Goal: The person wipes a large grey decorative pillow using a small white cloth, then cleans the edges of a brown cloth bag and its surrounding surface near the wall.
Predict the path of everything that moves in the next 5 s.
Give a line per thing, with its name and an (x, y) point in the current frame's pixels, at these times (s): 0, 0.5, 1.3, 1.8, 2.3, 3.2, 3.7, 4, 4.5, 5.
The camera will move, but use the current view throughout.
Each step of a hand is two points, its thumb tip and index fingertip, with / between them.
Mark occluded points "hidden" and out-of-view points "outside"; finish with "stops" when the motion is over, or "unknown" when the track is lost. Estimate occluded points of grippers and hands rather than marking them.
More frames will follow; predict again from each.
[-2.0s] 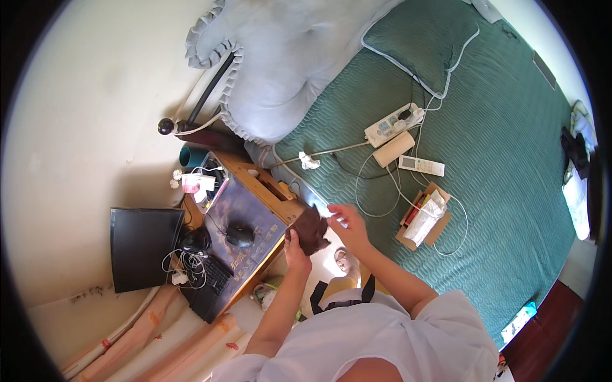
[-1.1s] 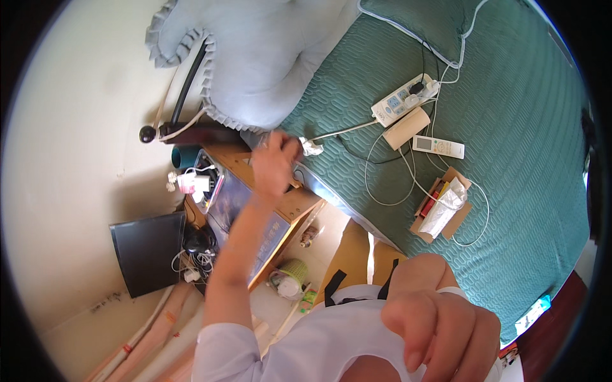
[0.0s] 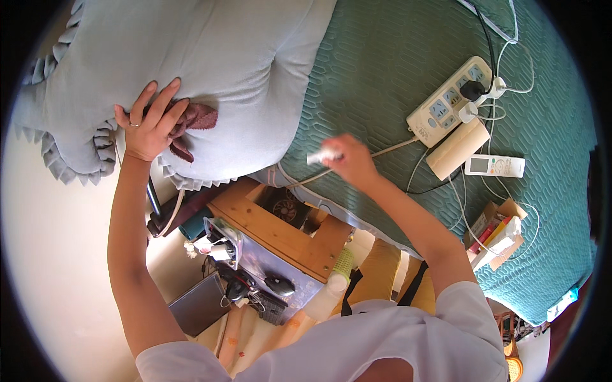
small crumpled white cloth: (323, 156) (280, 125) (287, 102) (284, 142) (276, 125) (308, 68) (283, 92) (293, 75) (279, 94) (289, 118)
large grey ruffled pillow: (196, 67) (200, 51) (202, 43) (196, 47) (194, 49) (197, 42) (201, 34) (198, 39) (202, 33) (197, 41)
right hand: (325, 163)/(325, 146) (284, 131)/(279, 124) (293, 110)/(283, 105) (288, 143)/(283, 140) (280, 133)/(278, 130) (306, 86)/(306, 81) (287, 107)/(284, 105) (292, 98)/(291, 93) (282, 109)/(281, 105) (299, 128)/(295, 124)

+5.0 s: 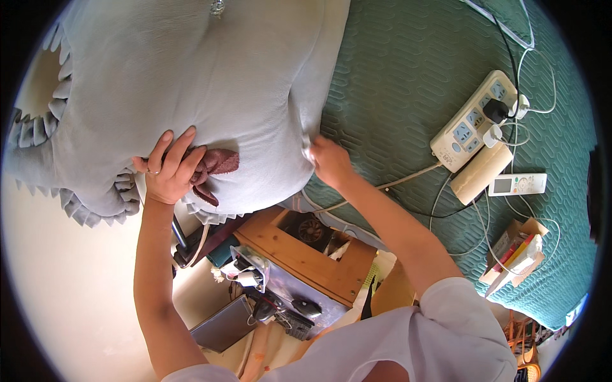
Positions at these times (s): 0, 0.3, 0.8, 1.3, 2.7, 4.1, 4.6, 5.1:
brown cloth: (215, 166) (218, 162) (251, 177) (355, 134) (316, 158) (315, 161) (327, 142) (330, 146)
small crumpled white cloth: (308, 148) (298, 107) (418, 123) stops
left hand: (198, 156)/(199, 151) (199, 148)/(202, 145) (245, 199)/(247, 171) (218, 143)/(230, 128) (229, 140)/(235, 130) (231, 131)/(239, 123) (235, 134)/(241, 123) (224, 149)/(241, 136)
right hand: (318, 157)/(314, 153) (298, 126)/(295, 122) (342, 217)/(342, 184) (362, 129)/(362, 117) (322, 166)/(323, 156) (319, 170)/(317, 158) (331, 150)/(332, 140) (332, 157)/(330, 150)

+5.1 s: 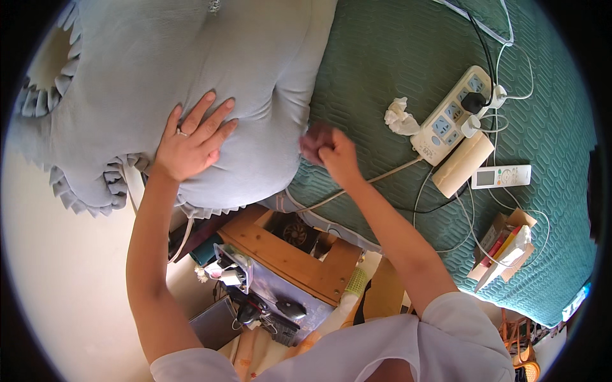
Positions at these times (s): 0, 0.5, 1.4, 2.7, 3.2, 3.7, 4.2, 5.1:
brown cloth: (316, 143) (290, 151) (305, 178) (372, 219) stops
small crumpled white cloth: (401, 117) (401, 117) (401, 117) (317, 234) (236, 161) (229, 155) (226, 162) (206, 168)
large grey ruffled pillow: (201, 74) (197, 81) (192, 82) (177, 60) (162, 41) (178, 24) (190, 13) (182, 61)
left hand: (212, 140)/(229, 127) (197, 141)/(220, 124) (205, 138)/(223, 120) (315, 236)/(319, 228) (226, 196)/(211, 200) (228, 190)/(227, 184) (232, 184)/(214, 177) (230, 194)/(224, 189)
right hand: (317, 154)/(315, 148) (297, 157)/(294, 142) (312, 189)/(314, 183) (335, 247)/(318, 230) (230, 190)/(216, 167) (222, 180)/(210, 156) (226, 189)/(211, 163) (202, 181)/(200, 181)

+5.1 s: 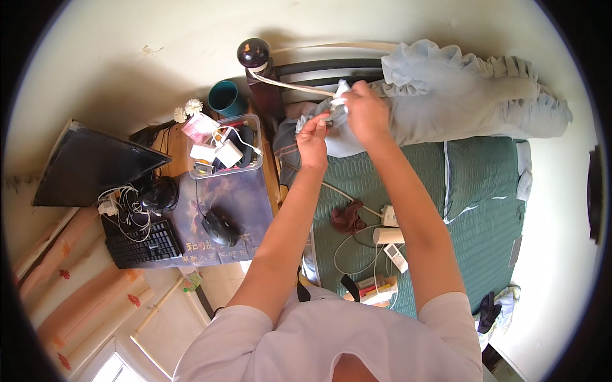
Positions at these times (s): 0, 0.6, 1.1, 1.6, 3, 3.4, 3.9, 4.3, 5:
small crumpled white cloth: (340, 95) (350, 110) (353, 99) (358, 96) (357, 100) (333, 122) (340, 115) (340, 115) (343, 107)
large grey ruffled pillow: (435, 103) (438, 112) stops
left hand: (323, 120)/(328, 114) (324, 133)/(329, 129) (327, 134)/(329, 125) (329, 120)/(333, 123) (325, 119)/(338, 122) (327, 125)/(338, 124) (335, 127)/(343, 121) (338, 128)/(346, 125) (341, 121)/(339, 121)
right hand: (347, 102)/(343, 98) (352, 120)/(349, 117) (359, 109)/(357, 106) (359, 101)/(357, 96) (357, 101)/(357, 97) (334, 125)/(332, 118) (345, 118)/(342, 110) stops

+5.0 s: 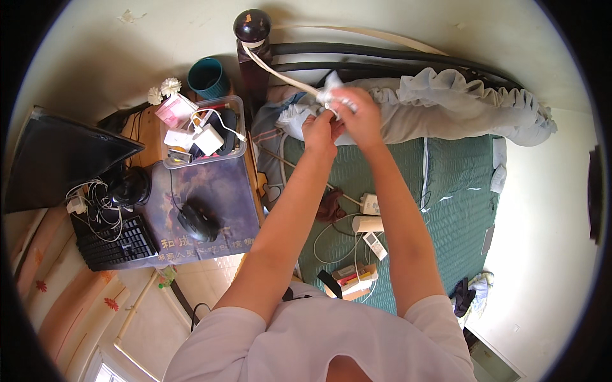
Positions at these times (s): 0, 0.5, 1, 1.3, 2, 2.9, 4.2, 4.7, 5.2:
small crumpled white cloth: (331, 93) (333, 110) (348, 105) (341, 103) (332, 104) (337, 103) (349, 87) (335, 102) (342, 108)
left hand: (331, 107)/(328, 108) (331, 123)/(325, 116) (332, 125)/(325, 120) (330, 122)/(328, 121) (331, 120)/(330, 119) (336, 118)/(334, 117) (330, 119)/(330, 118) (330, 119)/(327, 118) (335, 124)/(327, 123)
right hand: (336, 105)/(335, 94) (339, 119)/(339, 115) (353, 110)/(351, 106) (352, 110)/(349, 97) (346, 111)/(343, 101) (344, 115)/(341, 108) (356, 96)/(354, 92) (339, 120)/(337, 117) (348, 117)/(348, 109)

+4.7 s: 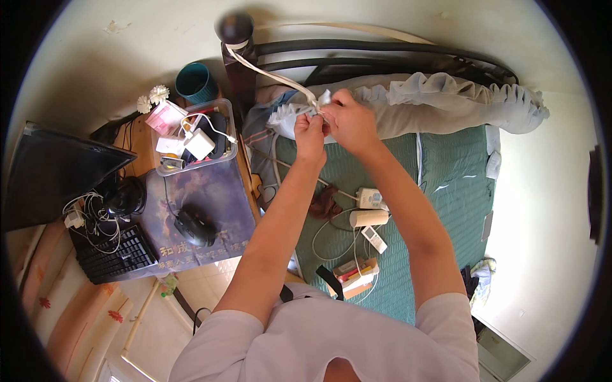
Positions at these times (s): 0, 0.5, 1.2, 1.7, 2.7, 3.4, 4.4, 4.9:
small crumpled white cloth: (324, 99) (331, 105) (324, 103) (321, 110) (276, 113) (315, 119) (314, 117) (309, 116)
large grey ruffled pillow: (419, 106) (421, 109) (417, 105) (419, 105) (404, 102) (409, 111) (402, 111) (403, 111)
left hand: (320, 116)/(317, 115) (326, 121)/(317, 121) (325, 114)/(318, 116) (322, 117)/(316, 118) (276, 113)/(266, 107) (310, 117)/(309, 105) (308, 115)/(308, 108) (305, 120)/(304, 109)
right hand: (329, 117)/(327, 114) (337, 113)/(337, 105) (335, 110)/(333, 101) (333, 117)/(327, 110) (308, 100)/(310, 96) (321, 106)/(320, 103) (330, 107)/(326, 104) (327, 110)/(323, 108)

